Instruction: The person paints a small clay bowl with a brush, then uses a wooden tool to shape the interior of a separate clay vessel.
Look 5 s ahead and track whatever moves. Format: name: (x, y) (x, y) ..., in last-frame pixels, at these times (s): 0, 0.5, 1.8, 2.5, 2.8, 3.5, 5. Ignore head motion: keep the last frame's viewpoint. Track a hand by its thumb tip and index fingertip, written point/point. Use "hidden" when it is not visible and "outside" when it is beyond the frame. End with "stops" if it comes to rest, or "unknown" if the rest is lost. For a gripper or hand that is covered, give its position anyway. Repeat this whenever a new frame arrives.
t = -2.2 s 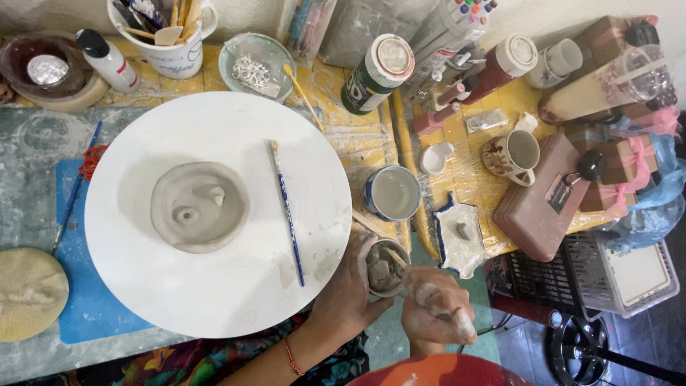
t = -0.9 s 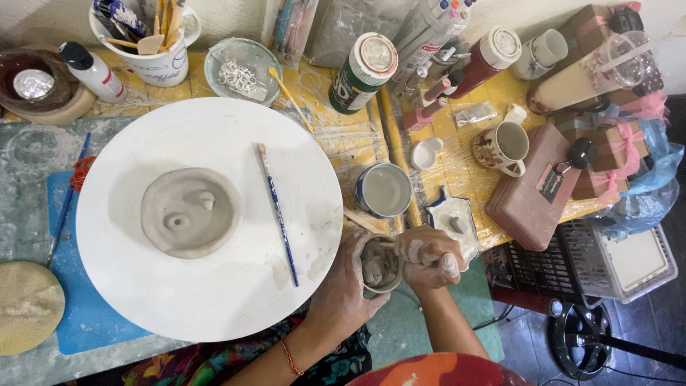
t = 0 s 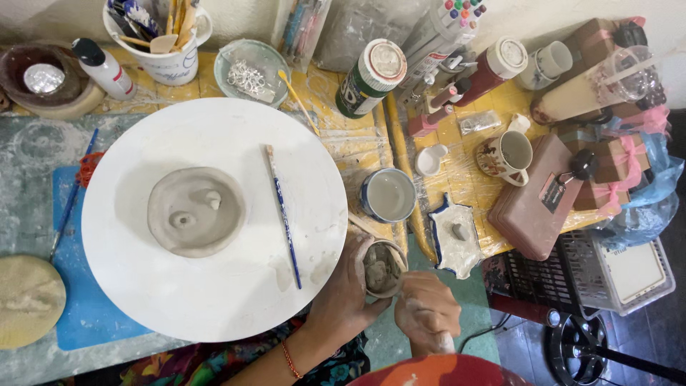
wooden clay tool: (403, 268) (393, 267) (400, 260) (397, 260) (393, 254) (388, 259) (402, 252)
right hand: (445, 329)/(422, 317) (411, 326)/(406, 316) (449, 335)/(421, 311) (456, 316)/(429, 306) (448, 300)/(429, 301) (428, 315)/(415, 309) (459, 282)/(446, 290)

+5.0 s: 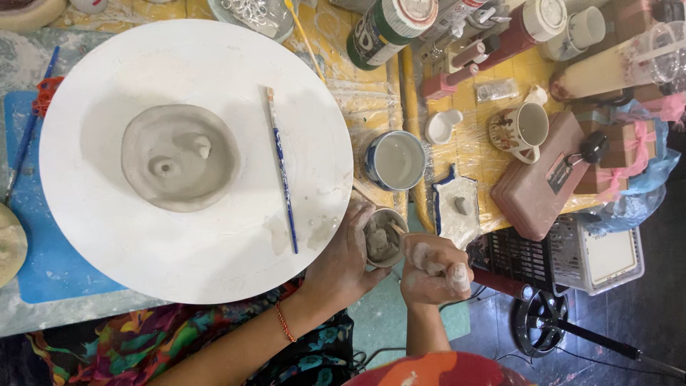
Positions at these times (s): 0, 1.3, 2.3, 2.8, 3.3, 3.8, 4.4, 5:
right hand: (459, 269)/(441, 274) (466, 249)/(448, 260) (464, 271)/(441, 276) (466, 238)/(450, 249) (461, 241)/(437, 250) (467, 231)/(448, 247) (471, 246)/(437, 250) (493, 255)/(455, 263)

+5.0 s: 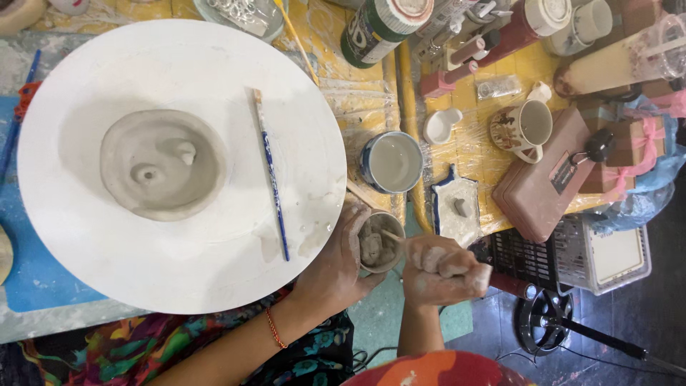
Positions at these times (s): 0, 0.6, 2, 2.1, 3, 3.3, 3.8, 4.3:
wooden clay tool: (399, 239) (395, 237) (385, 241) (386, 246) (407, 226) (400, 243) (398, 224) (404, 237)
right hand: (488, 267)/(449, 274) (477, 270)/(442, 278) (433, 298)/(414, 290) (413, 313)/(405, 304) (472, 236)/(443, 249) (468, 291)/(440, 287) (480, 216)/(448, 230) (459, 269)/(428, 271)

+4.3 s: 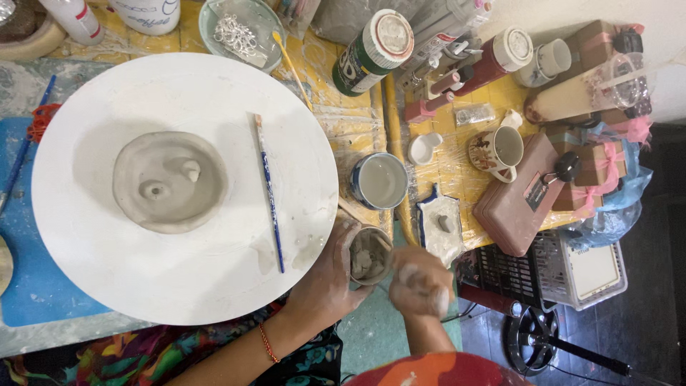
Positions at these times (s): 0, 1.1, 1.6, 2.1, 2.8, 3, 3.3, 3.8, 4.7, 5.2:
wooden clay tool: (392, 255) (387, 258) (388, 264) (386, 263) (376, 249) (372, 250) (389, 252) (380, 248) (385, 248) (375, 252)
right hand: (444, 284)/(416, 287) (450, 277)/(433, 285) (456, 315)/(424, 305) (465, 300)/(428, 302) (437, 277)/(409, 274) (437, 272)/(413, 272) (456, 272)/(438, 281) (432, 258)/(421, 268) (444, 229)/(423, 252) (423, 276)/(403, 277)

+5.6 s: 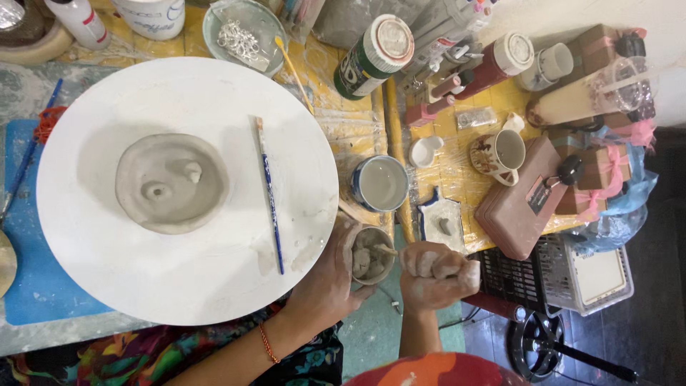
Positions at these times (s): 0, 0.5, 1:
wooden clay tool: (392, 252) (387, 248) (376, 239)
right hand: (479, 271)/(441, 277) (447, 231)/(429, 255) (427, 221)/(415, 242)

